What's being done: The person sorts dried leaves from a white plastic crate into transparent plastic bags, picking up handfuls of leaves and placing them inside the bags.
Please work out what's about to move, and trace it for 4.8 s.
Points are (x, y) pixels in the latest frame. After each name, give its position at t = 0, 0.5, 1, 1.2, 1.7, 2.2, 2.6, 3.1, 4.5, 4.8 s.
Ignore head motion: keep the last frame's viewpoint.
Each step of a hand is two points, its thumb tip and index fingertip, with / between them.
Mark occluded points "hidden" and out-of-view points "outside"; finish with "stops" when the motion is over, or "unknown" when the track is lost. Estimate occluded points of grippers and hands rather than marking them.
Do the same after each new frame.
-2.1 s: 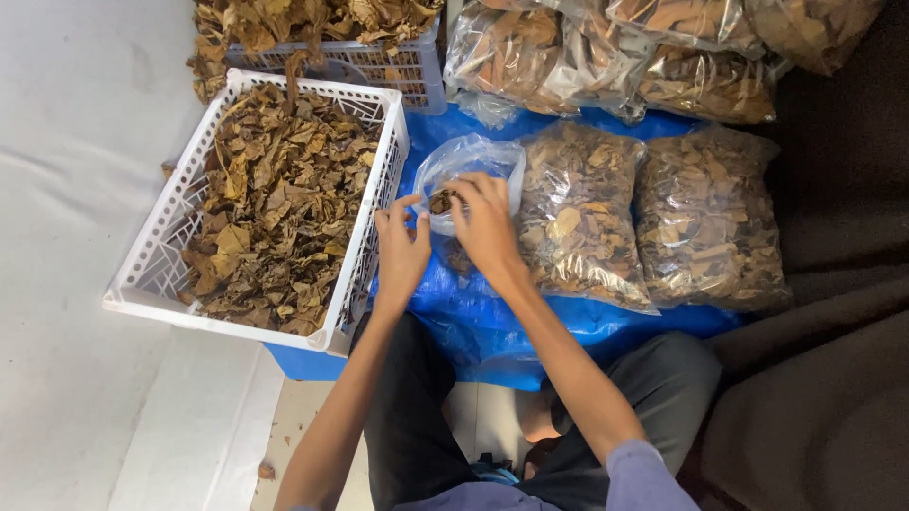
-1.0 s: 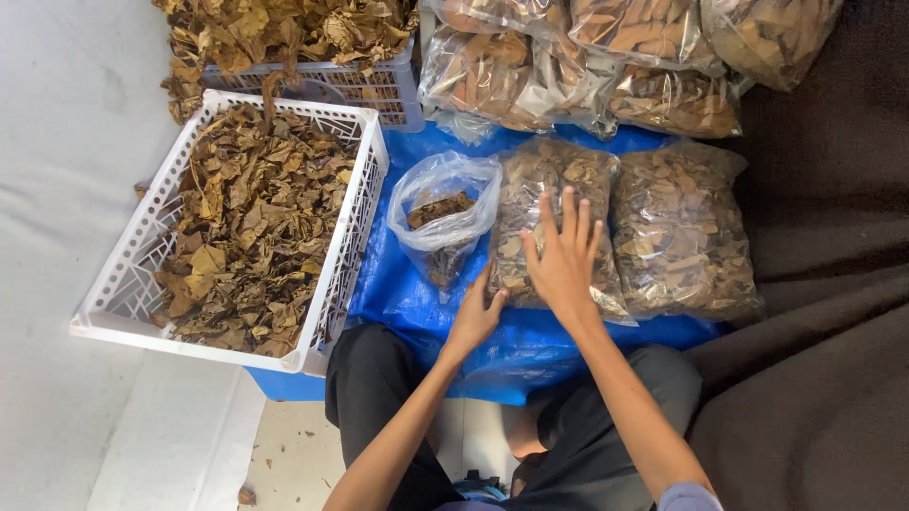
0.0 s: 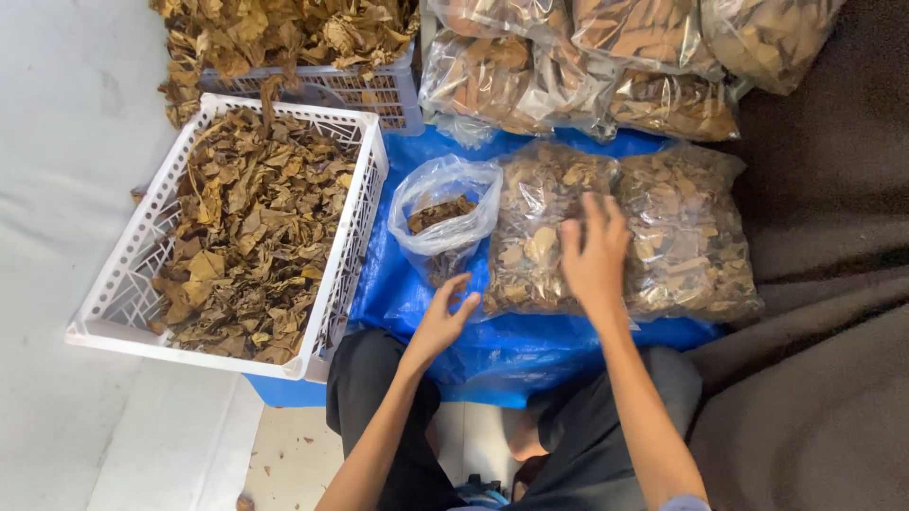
large clear bag full of dried leaves: (551, 230) (551, 225) (554, 219) (554, 225) (587, 238) (767, 196) (765, 180) (768, 174) (740, 181) (740, 181)
left hand: (482, 292)/(472, 276) (500, 232)/(488, 231) (530, 280)/(483, 250) (537, 286)/(491, 256) (564, 308)/(516, 263) (757, 278)/(678, 220) (790, 249)/(691, 200) (778, 244)/(682, 194) (423, 214)/(413, 210) (443, 228)/(422, 216)
right hand: (566, 225)/(585, 195) (593, 179)/(619, 180) (565, 118)/(570, 140) (558, 117)/(574, 144) (577, 116)/(611, 159) (804, 65)/(819, 91) (823, 61)/(814, 94) (773, 110)/(816, 84) (495, 175)/(499, 174) (467, 190)/(478, 193)

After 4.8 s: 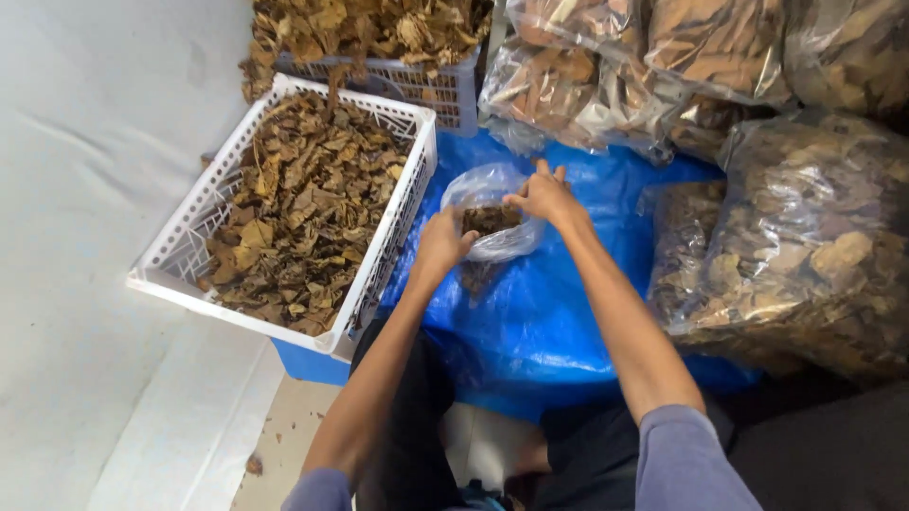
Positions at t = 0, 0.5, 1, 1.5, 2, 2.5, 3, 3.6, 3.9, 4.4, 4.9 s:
open clear plastic bag with some leaves: (489, 220) (516, 226) (535, 216) (549, 226) (544, 234) (549, 240) (554, 242) (545, 238) stops
left hand: (478, 235)/(459, 219) (464, 228)/(499, 190) (507, 212)/(502, 149) (503, 228)/(533, 197) (504, 238)/(493, 214) (506, 234)/(504, 208) (506, 249)/(503, 210) (280, 218)/(277, 187) (294, 218)/(278, 178) (290, 212)/(288, 186) (261, 198)/(268, 198)
right hand: (508, 200)/(519, 205) (556, 222)/(542, 201) (559, 229)/(580, 211) (602, 259)/(597, 246) (604, 267)/(612, 230) (595, 274)/(603, 224) (577, 266)/(596, 239) (323, 213)/(309, 179) (323, 233)/(316, 182) (311, 210)/(296, 170) (306, 183)/(306, 167)

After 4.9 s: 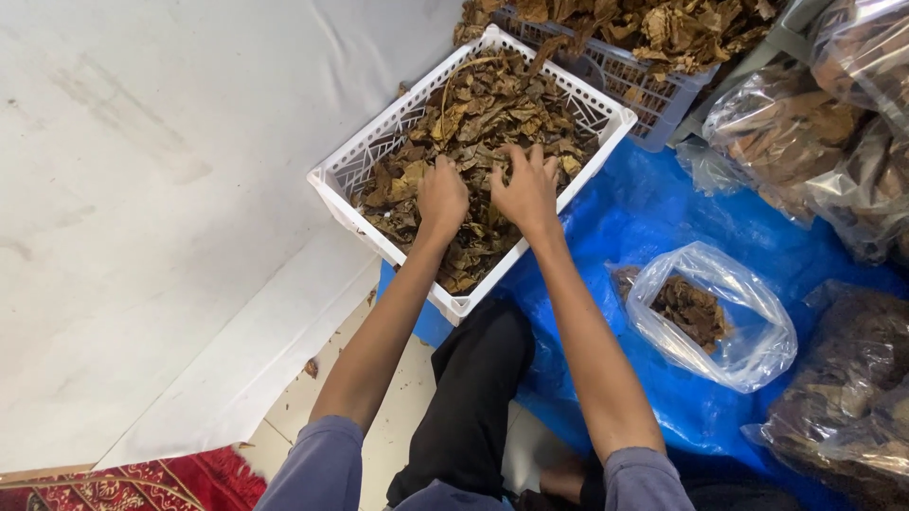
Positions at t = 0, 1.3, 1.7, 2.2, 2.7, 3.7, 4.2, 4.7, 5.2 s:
handful of dried leaves: hidden (475, 180) (476, 177) (459, 178) (462, 190) (529, 198) (709, 291) (695, 305) (695, 306)
left hand: (449, 167)/(451, 169) (468, 163)/(467, 168) (467, 165)/(454, 170) (448, 136)/(458, 152) (452, 157)/(465, 164) (537, 173)/(552, 173) (721, 269)/(728, 282) (733, 293)/(726, 302) (724, 284)/(706, 291)
right hand: (500, 170)/(504, 154) (483, 170)/(482, 160) (478, 179)/(482, 154) (461, 155)/(452, 139) (475, 162)/(471, 162) (559, 193)/(554, 182) (753, 299)/(752, 292) (778, 309)/(751, 315) (802, 316)/(760, 311)

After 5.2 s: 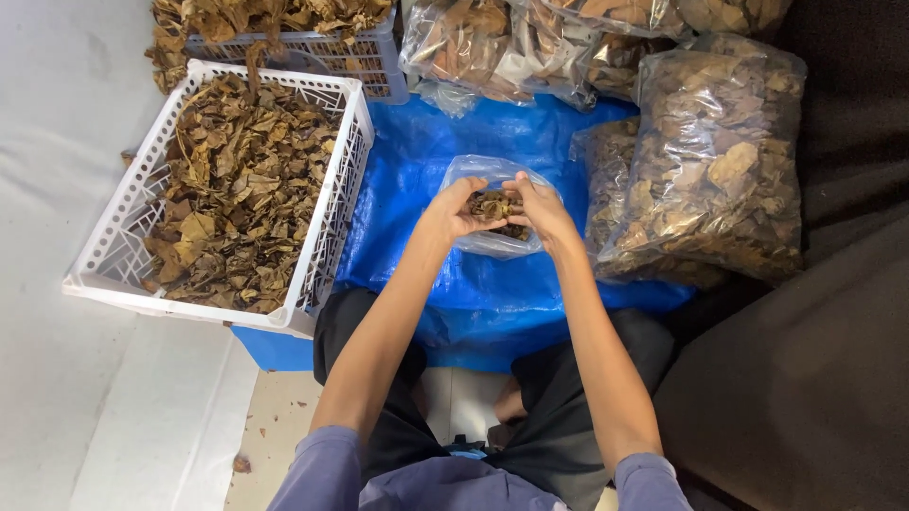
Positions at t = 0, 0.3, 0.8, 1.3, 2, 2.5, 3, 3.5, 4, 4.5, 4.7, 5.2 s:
handful of dried leaves: hidden hidden hidden hidden hidden hidden hidden hidden (213, 221) (189, 193) (194, 185) (211, 185)
left hand: (481, 178)/(482, 190) (485, 174)/(481, 186) (488, 175)/(477, 181) (363, 149)/(376, 196) (229, 180)/(234, 185) (250, 190)/(260, 220) (218, 189)/(228, 211) (196, 217)/(199, 240) (183, 207)/(201, 231) (134, 170)/(163, 181) (137, 165)/(158, 180) (150, 176)/(196, 190)
right hand: (518, 171)/(503, 184) (517, 171)/(502, 181) (509, 181)/(502, 183) (494, 191)/(486, 181) (249, 184)/(241, 171) (246, 226)/(256, 203) (229, 187)/(227, 177) (208, 253)/(211, 218) (230, 226)/(212, 215) (204, 204)/(205, 193) (198, 199)/(202, 190) (212, 179)/(198, 170)

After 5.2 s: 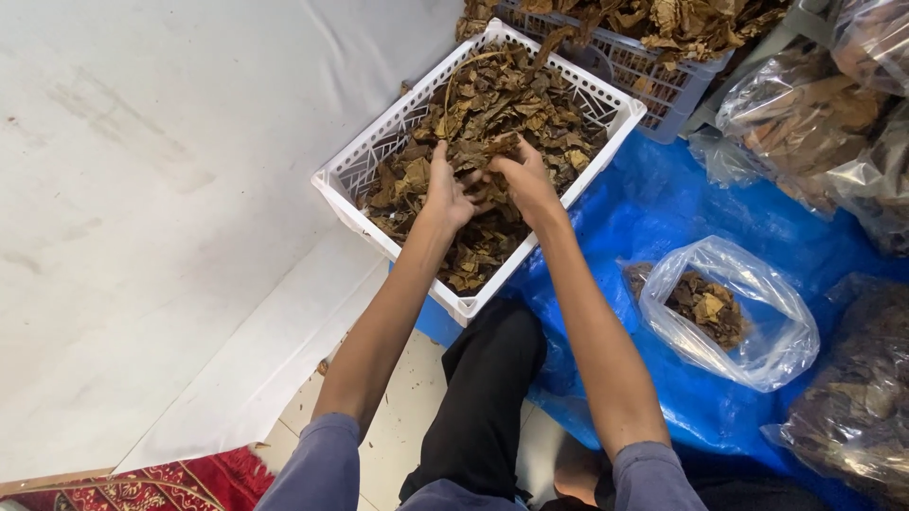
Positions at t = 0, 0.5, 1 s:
left hand: (443, 138)/(457, 159) (448, 125)/(459, 149) (461, 165)/(464, 167)
right hand: (491, 165)/(485, 152) (489, 164)/(480, 147) (497, 138)/(490, 137)

